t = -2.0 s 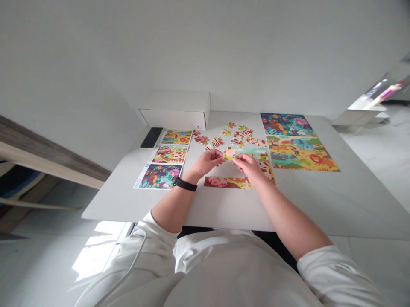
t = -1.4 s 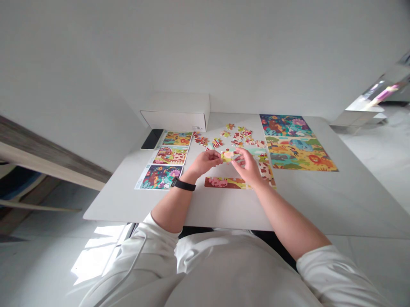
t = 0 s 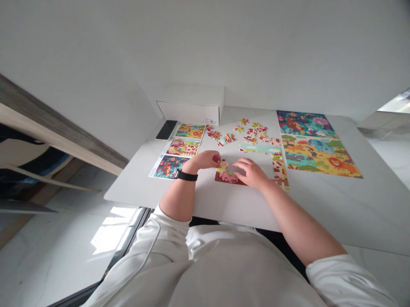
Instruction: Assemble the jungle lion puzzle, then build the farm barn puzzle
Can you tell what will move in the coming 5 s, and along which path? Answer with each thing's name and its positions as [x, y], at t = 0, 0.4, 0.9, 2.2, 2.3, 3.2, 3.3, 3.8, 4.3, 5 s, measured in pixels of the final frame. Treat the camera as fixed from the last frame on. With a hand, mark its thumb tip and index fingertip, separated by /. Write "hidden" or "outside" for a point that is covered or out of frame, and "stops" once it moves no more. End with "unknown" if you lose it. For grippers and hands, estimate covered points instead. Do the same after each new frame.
left hand: [220, 166]/[219, 163] [219, 168]/[219, 163] [221, 171]/[220, 165] [219, 152]/[220, 145] [220, 152]/[221, 145] [222, 153]/[224, 148] [221, 152]/[222, 148] [219, 152]/[220, 146] stops
right hand: [235, 172]/[229, 168] [230, 176]/[223, 173] [227, 178]/[222, 175] [243, 163]/[237, 161] [243, 164]/[236, 162] [244, 162]/[239, 162] [251, 157]/[244, 156] [273, 140]/[270, 139] [277, 134]/[270, 130] [266, 133]/[261, 129]

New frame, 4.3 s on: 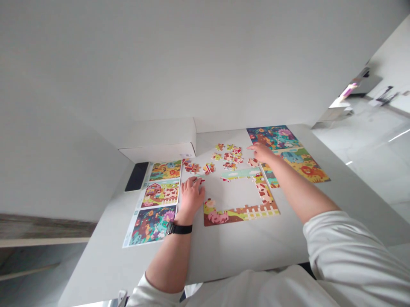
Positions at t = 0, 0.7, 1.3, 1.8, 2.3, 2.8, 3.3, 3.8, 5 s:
red barn window puzzle piece: hidden [239, 153] [240, 150] [245, 154] [226, 183] [216, 182] [220, 184] [225, 185] [184, 176]
left hand: [201, 187]/[202, 179] [201, 187]/[202, 179] [201, 187]/[202, 180] [201, 184]/[204, 177] [218, 188]/[215, 182] [217, 188]/[211, 183] [218, 188]/[212, 183] [223, 192]/[217, 188] [184, 181]/[179, 177]
right hand: [254, 153]/[246, 150] [244, 154]/[238, 151] [241, 156]/[238, 146] [247, 155]/[250, 156] [229, 189]/[231, 185] [225, 190]/[226, 187] [224, 192]/[227, 189] [228, 189]/[229, 188] [223, 182]/[219, 179]

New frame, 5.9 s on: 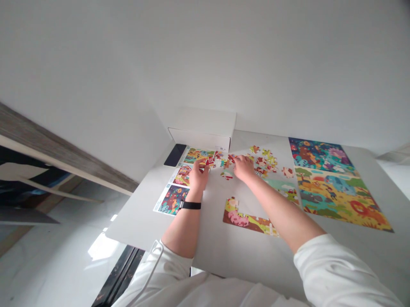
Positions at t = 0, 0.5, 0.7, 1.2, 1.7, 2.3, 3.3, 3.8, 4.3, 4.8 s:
red barn window puzzle piece: [209, 163] [215, 165] [216, 166] [218, 169] [220, 168] [220, 168] [220, 167] [221, 169] [255, 177] [249, 177]
red roof and sky puzzle piece: hidden hidden hidden hidden hidden [268, 162] [266, 163] [269, 166] [261, 177] [254, 177]
left hand: [207, 167]/[204, 161] [213, 169]/[212, 164] [215, 171]/[214, 165] [216, 172]/[218, 168] [216, 172]/[218, 168] [216, 172]/[218, 167] [216, 172]/[218, 167] [219, 172]/[222, 167] [258, 175]/[249, 174] [249, 174]/[246, 171]
right hand: [236, 166]/[232, 160] [255, 165]/[249, 159] [258, 168]/[251, 161] [274, 162]/[268, 155] [267, 165]/[257, 159] [271, 163]/[263, 156] [265, 165]/[267, 160] [269, 166]/[271, 163] [260, 178]/[263, 176] [255, 178]/[256, 177]

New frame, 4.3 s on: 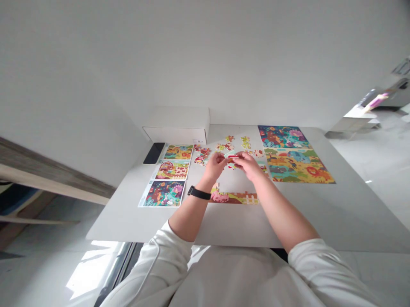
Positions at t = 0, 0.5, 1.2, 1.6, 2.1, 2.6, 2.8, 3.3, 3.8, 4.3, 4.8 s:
red barn window puzzle piece: [228, 159] [225, 162] [225, 162] [222, 165] stops
red roof and sky puzzle piece: [233, 159] [229, 161] [230, 163] [229, 167] stops
left hand: [230, 158]/[224, 158] [224, 158]/[221, 157] [222, 164]/[226, 159] [218, 168]/[224, 164] [219, 168]/[224, 166] [218, 168]/[226, 166] [219, 170]/[228, 168] [220, 171]/[228, 168] [225, 172]/[229, 168] [217, 164]/[223, 162] [210, 165]/[212, 161]
right hand: [231, 159]/[235, 158] [229, 160]/[231, 161] [231, 158]/[232, 157] [241, 153]/[241, 152] [240, 154]/[239, 153] [240, 155]/[239, 154] [239, 155]/[238, 155] [239, 155]/[237, 156] [255, 141]/[255, 142] [286, 133]/[289, 133] [288, 133]/[289, 133]

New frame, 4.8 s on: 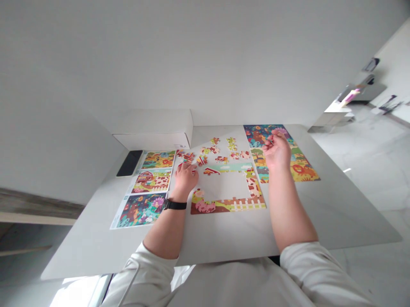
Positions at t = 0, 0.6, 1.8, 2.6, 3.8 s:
left hand: [195, 172]/[197, 167] [200, 171]/[202, 165] [187, 168]/[187, 162] [188, 171]/[189, 162] [194, 171]/[186, 167]
right hand: [272, 134]/[273, 134] [249, 144]/[249, 143] [216, 164]/[210, 162] [219, 164]/[212, 158] [226, 166]/[220, 163]

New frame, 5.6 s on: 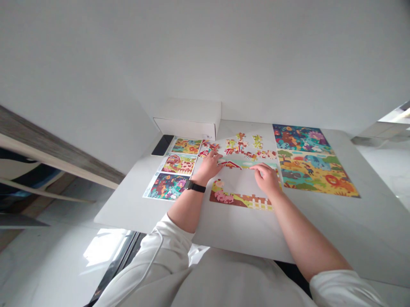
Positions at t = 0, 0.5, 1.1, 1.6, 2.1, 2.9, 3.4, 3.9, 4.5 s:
red and white barn door puzzle piece: hidden hidden hidden [205, 145] [205, 145] [205, 147] [207, 150] [233, 157] [242, 166]
left hand: [221, 165]/[223, 157] [222, 165]/[224, 160] [226, 167]/[228, 165] [230, 168]/[230, 166] [198, 150]/[199, 144] [204, 158]/[201, 155] [209, 158]/[208, 152] [236, 162]/[229, 160] [239, 168]/[234, 166]
right hand: [258, 170]/[248, 170] [257, 170]/[248, 170] [253, 171]/[248, 167] [251, 173]/[247, 169] [252, 173]/[247, 169] [252, 173]/[247, 169] [252, 173]/[247, 169] [253, 168]/[248, 164] [244, 171]/[247, 173]

